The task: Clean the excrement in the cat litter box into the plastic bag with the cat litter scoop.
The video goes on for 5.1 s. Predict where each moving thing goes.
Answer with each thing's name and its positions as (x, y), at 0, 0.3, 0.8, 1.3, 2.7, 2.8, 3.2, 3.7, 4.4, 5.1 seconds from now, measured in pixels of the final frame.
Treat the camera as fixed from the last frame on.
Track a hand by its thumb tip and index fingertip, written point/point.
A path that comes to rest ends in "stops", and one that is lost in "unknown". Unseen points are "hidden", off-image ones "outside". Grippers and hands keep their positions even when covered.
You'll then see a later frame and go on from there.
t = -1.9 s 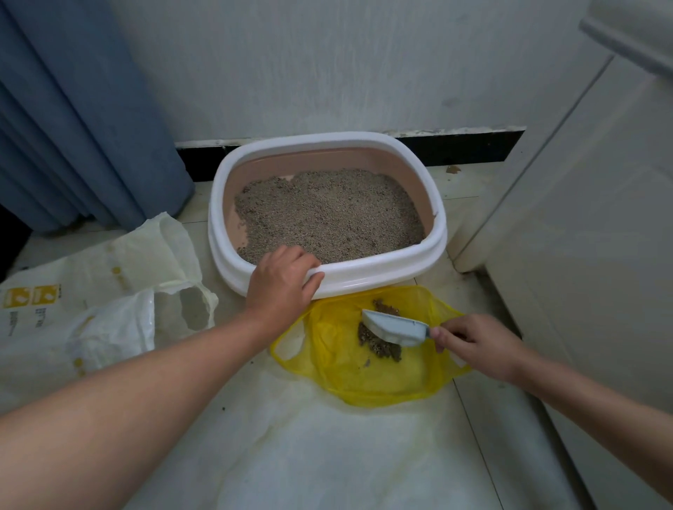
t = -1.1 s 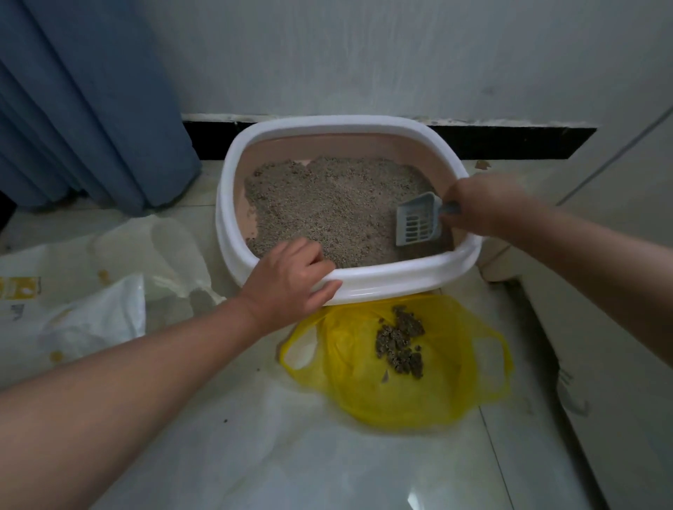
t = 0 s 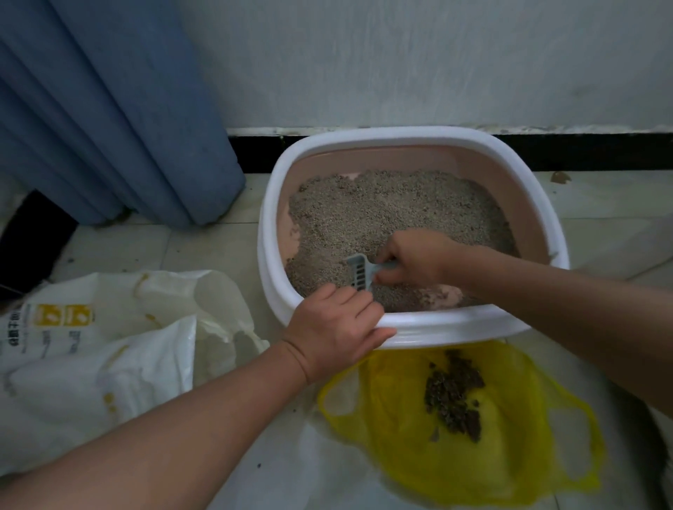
light blue litter scoop: (366, 271) (334, 263) (326, 260) (337, 246) (319, 247) (321, 242) (339, 238) (433, 251) (488, 429) (499, 426)
yellow plastic bag: (457, 421) (457, 421) (457, 421) (457, 421) (457, 421) (457, 421) (457, 421) (457, 421) (457, 421) (440, 436)
left hand: (390, 316)/(363, 311) (391, 316)/(363, 311) (390, 315)/(361, 311) (390, 315)/(361, 311) (390, 315)/(362, 311) (391, 316)/(363, 311) (390, 314)/(362, 309) (389, 320)/(365, 313) (345, 414)/(345, 394) (353, 385)/(350, 381)
right hand: (373, 273)/(380, 272) (342, 256)/(345, 256) (344, 259)/(343, 256) (360, 245)/(357, 241) (335, 240)/(337, 242) (338, 239)/(336, 239) (361, 236)/(356, 234) (469, 259)/(458, 246) (530, 441)/(529, 429) (537, 433)/(552, 476)

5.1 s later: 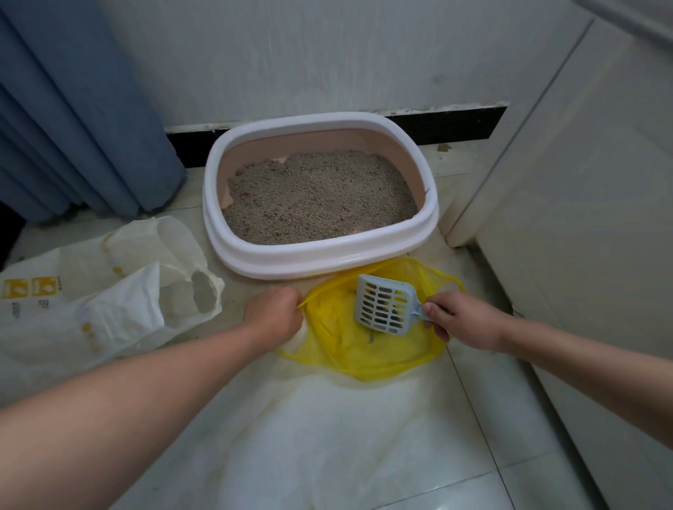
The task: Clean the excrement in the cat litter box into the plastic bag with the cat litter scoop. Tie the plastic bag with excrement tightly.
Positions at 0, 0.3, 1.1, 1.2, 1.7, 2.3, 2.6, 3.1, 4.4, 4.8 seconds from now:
light blue litter scoop: (400, 307) (399, 307) (393, 328) (391, 323) (449, 289) (445, 274) (441, 273) (440, 277) (445, 317) (445, 317)
yellow plastic bag: (366, 331) (362, 331) (329, 342) (330, 342) (327, 342) (341, 336) (343, 333) (339, 336) (315, 309) (322, 303)
left hand: (296, 308)/(294, 308) (275, 300)/(281, 304) (234, 321)/(272, 302) (236, 313)/(265, 300) (268, 307)/(254, 318) (299, 315)/(288, 326) (303, 315)/(291, 326) (300, 315)/(299, 315) (249, 208)/(259, 196) (245, 173)/(253, 160)
right hand: (424, 305)/(434, 327) (425, 300)/(441, 327) (419, 332)/(449, 339) (417, 328)/(447, 335) (463, 307)/(481, 324) (450, 283)/(454, 300) (444, 287)/(459, 301) (445, 291)/(456, 295) (383, 193)/(389, 211) (393, 176)/(396, 193)

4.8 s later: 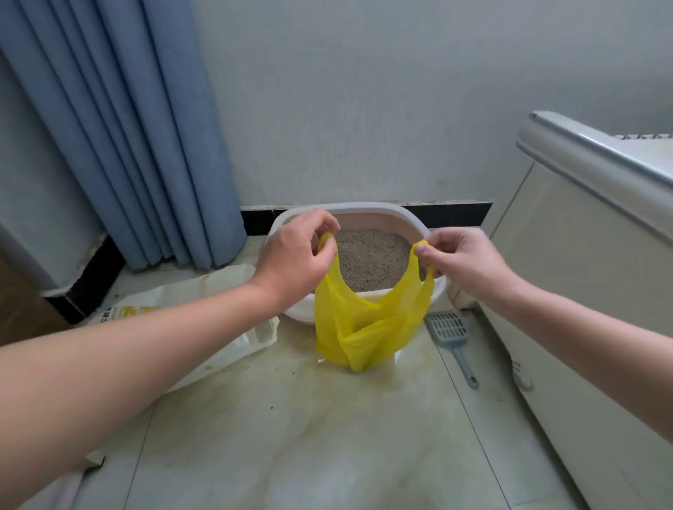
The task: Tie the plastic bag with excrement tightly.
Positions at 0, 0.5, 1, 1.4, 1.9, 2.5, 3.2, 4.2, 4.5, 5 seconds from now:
yellow plastic bag: (368, 324) (368, 330) (364, 331) (359, 337) (351, 326) (350, 335) (342, 337) (370, 333) (372, 326) (375, 358)
left hand: (332, 239)/(337, 232) (356, 279)/(346, 248) (344, 298)/(306, 239) (362, 316)/(358, 305) (347, 258)/(344, 274) (390, 287)/(389, 308) (364, 276)/(352, 309) (344, 318)/(362, 316) (352, 307)/(347, 306) (364, 325)/(362, 325)
right hand: (415, 246)/(417, 255) (406, 258)/(409, 270) (394, 301)/(408, 297) (384, 274)/(395, 283) (391, 265)/(386, 276) (376, 275)/(378, 278) (375, 297)/(376, 283) (383, 275)/(382, 293) (375, 299)/(379, 316) (370, 336)/(372, 355)

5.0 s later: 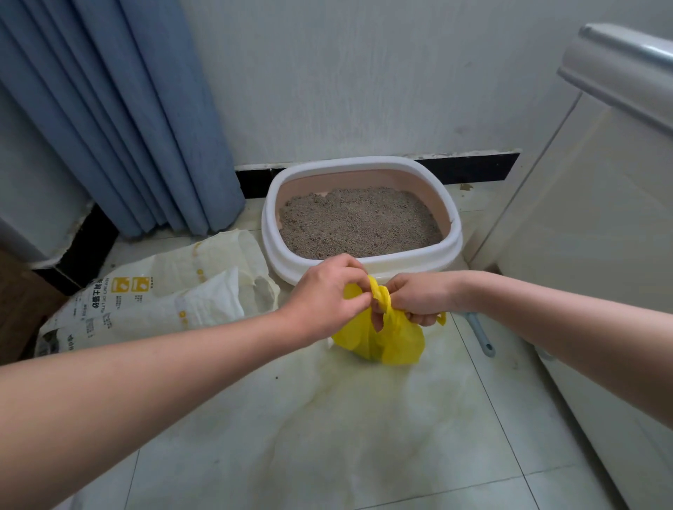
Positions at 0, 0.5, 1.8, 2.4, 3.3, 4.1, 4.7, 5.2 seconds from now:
yellow plastic bag: (383, 330) (370, 320) (365, 295) (364, 309) (379, 315) (375, 290) (353, 262) (341, 277)
left hand: (371, 296)/(369, 296) (303, 289)/(300, 294) (341, 267)/(327, 279) (325, 301)/(315, 306) (376, 314)/(374, 279) (372, 272)/(368, 264) (353, 234)/(348, 228) (337, 254)/(330, 245)
right hand: (378, 306)/(380, 327) (415, 282)/(436, 297) (413, 270)/(412, 278) (418, 293)/(418, 304) (409, 284)/(409, 291) (413, 273)/(411, 278) (403, 254)/(377, 273) (378, 282)/(351, 292)

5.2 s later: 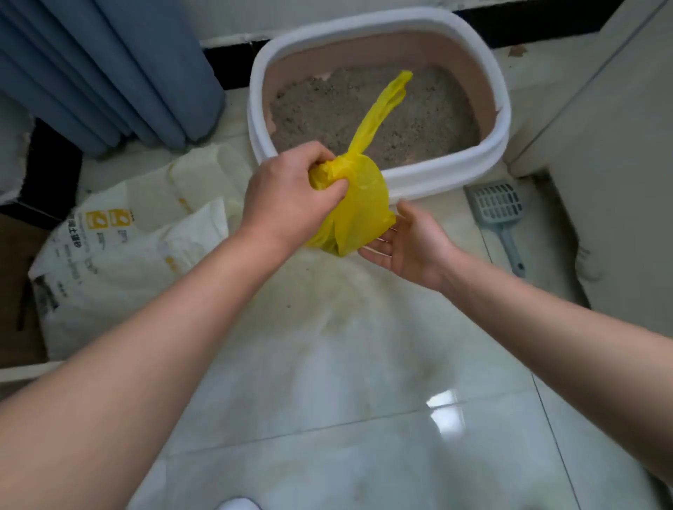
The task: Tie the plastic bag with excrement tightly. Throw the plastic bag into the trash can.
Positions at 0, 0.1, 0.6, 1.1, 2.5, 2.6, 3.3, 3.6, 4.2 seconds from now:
left hand: (346, 178)/(336, 164) (344, 191)/(333, 178) unknown
right hand: (397, 202)/(364, 215) (402, 221)/(367, 231) outside/(457, 14) unknown

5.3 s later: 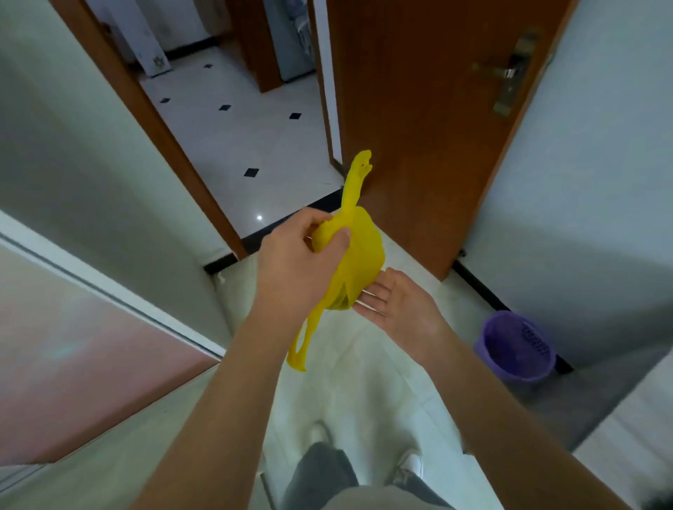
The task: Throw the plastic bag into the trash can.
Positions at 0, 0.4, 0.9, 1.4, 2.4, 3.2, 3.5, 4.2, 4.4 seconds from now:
yellow plastic bag: (351, 257) (388, 182) (458, 154) (506, 125) (604, 158) (589, 194) (576, 209) (527, 288) (519, 308)
left hand: (344, 227)/(335, 222) (392, 156)/(389, 155) (472, 128)/(466, 130) (520, 106)/(515, 105) (624, 146)/(623, 152) (603, 186)/(600, 189) (591, 201)/(589, 204) (531, 286)/(532, 286) (522, 307)/(524, 304)
right hand: (385, 271)/(360, 273) (414, 221)/(398, 217) (477, 214)/(460, 205) (504, 182)/(491, 175) (586, 210)/(577, 209) (574, 251)/(562, 239) (563, 257)/(555, 247) (517, 316)/(515, 310) (509, 337)/(505, 329)

